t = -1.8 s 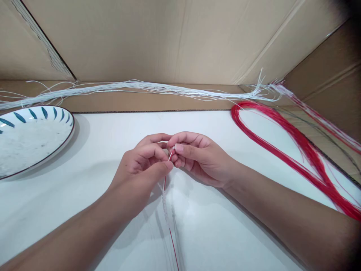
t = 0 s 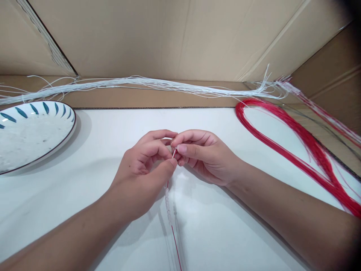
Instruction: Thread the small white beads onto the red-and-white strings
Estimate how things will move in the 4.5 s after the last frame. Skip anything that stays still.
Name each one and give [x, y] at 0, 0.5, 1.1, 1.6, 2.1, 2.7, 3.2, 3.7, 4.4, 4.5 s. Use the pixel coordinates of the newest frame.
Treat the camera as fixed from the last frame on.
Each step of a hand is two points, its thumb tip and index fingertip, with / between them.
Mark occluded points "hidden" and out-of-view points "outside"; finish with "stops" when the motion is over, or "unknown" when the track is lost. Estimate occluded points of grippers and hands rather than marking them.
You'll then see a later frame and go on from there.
red-and-white beaded string: [167, 199] [167, 199] [163, 201] [171, 199] [174, 197] [169, 190] [168, 193] [163, 196] [163, 199] [163, 199]
small white bead: [175, 149] [176, 150] [175, 157] [177, 154] hidden hidden hidden hidden hidden hidden
left hand: [179, 158]/[174, 172] [179, 157]/[174, 171] [176, 160]/[172, 177] [183, 158]/[178, 172] [189, 150]/[178, 166] [176, 149]/[173, 162] [175, 151]/[171, 162] [176, 149]/[169, 164] [176, 156]/[170, 169] [176, 155]/[171, 168]
right hand: [177, 148]/[175, 146] [177, 149]/[174, 148] [174, 158]/[179, 149] [176, 149]/[177, 141] [179, 148]/[177, 136] [179, 133]/[180, 131] [180, 139]/[175, 141] [178, 134]/[177, 143] [180, 142]/[183, 142] [179, 140]/[182, 141]

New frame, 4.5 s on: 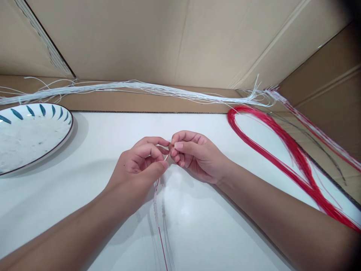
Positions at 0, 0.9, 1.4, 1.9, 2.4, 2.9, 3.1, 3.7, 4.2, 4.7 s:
small white bead: [173, 145] [171, 151] stops
right hand: [172, 145]/[175, 146] [170, 148]/[169, 151] [169, 148]/[169, 151] [169, 149]/[169, 151] [170, 148]/[169, 151] [169, 148]/[169, 150] [169, 148]/[169, 151] [169, 150]/[169, 151] stops

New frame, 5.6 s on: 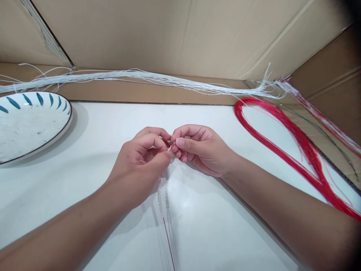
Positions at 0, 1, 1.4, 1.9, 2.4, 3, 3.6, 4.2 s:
left hand: [171, 150]/[166, 163] [170, 150]/[165, 163] [173, 150]/[172, 162] [172, 151]/[171, 165] [173, 154]/[171, 166] [175, 155]/[175, 165] stops
right hand: [175, 140]/[176, 144] [174, 143]/[175, 144] [173, 145]/[176, 145] [172, 152]/[173, 149] [174, 143]/[175, 145] [173, 147]/[177, 148] stops

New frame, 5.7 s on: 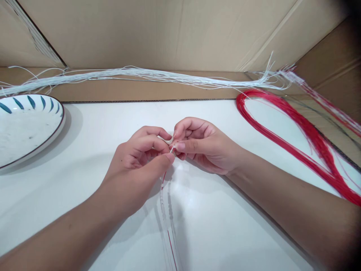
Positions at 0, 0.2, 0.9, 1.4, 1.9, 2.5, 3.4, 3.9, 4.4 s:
red-and-white beaded string: [161, 196] [162, 196] [164, 197] [164, 197] [162, 198] [173, 194] [176, 190] [175, 190] [173, 190]
left hand: [175, 152]/[175, 164] [178, 155]/[176, 165] [177, 156]/[175, 166] [176, 156]/[174, 167] [175, 156]/[172, 166] [180, 153]/[180, 165] [181, 146]/[184, 159] [179, 143]/[183, 154] [177, 142]/[175, 153]
right hand: [175, 146]/[179, 137] [175, 148]/[178, 137] [175, 148]/[178, 138] [174, 147]/[177, 137] [174, 153]/[177, 139] [175, 139]/[180, 128] [169, 143]/[174, 146] [174, 138]/[176, 143] [169, 137]/[173, 141]

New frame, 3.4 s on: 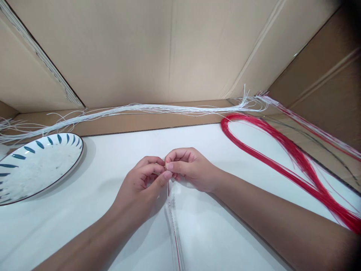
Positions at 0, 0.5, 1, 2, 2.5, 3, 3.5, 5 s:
red-and-white beaded string: [169, 207] [168, 206] [166, 207] [163, 204] [160, 205] [155, 211] [156, 211] [158, 211]
left hand: [172, 169]/[176, 179] [171, 167]/[175, 175] [169, 167]/[169, 175] [163, 165]/[161, 176] [162, 167]/[161, 178] [163, 172]/[160, 184] stops
right hand: [162, 168]/[168, 170] [165, 165]/[169, 167] [162, 163]/[167, 166] [171, 157]/[163, 159] [168, 157]/[168, 159] [165, 164]/[166, 160] [165, 162]/[164, 160] [163, 167]/[166, 163]

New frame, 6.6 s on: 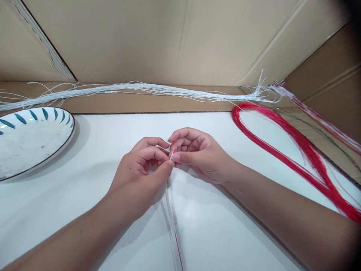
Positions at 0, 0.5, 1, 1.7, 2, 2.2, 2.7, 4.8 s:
red-and-white beaded string: [168, 202] [166, 203] [163, 196] [163, 198] [161, 203] [160, 205] [161, 204] [157, 210]
left hand: [174, 159]/[172, 172] [179, 155]/[173, 166] [167, 150]/[163, 163] [168, 153]/[165, 167] [173, 155]/[167, 170] [174, 157]/[168, 172] [173, 159]/[168, 173] [158, 155]/[154, 165]
right hand: [172, 160]/[171, 143] [174, 154]/[173, 141] [173, 143]/[172, 142] [171, 143]/[171, 146] [172, 145]/[173, 144] [173, 148]/[172, 147] [174, 148]/[174, 151] [200, 122]/[196, 120]

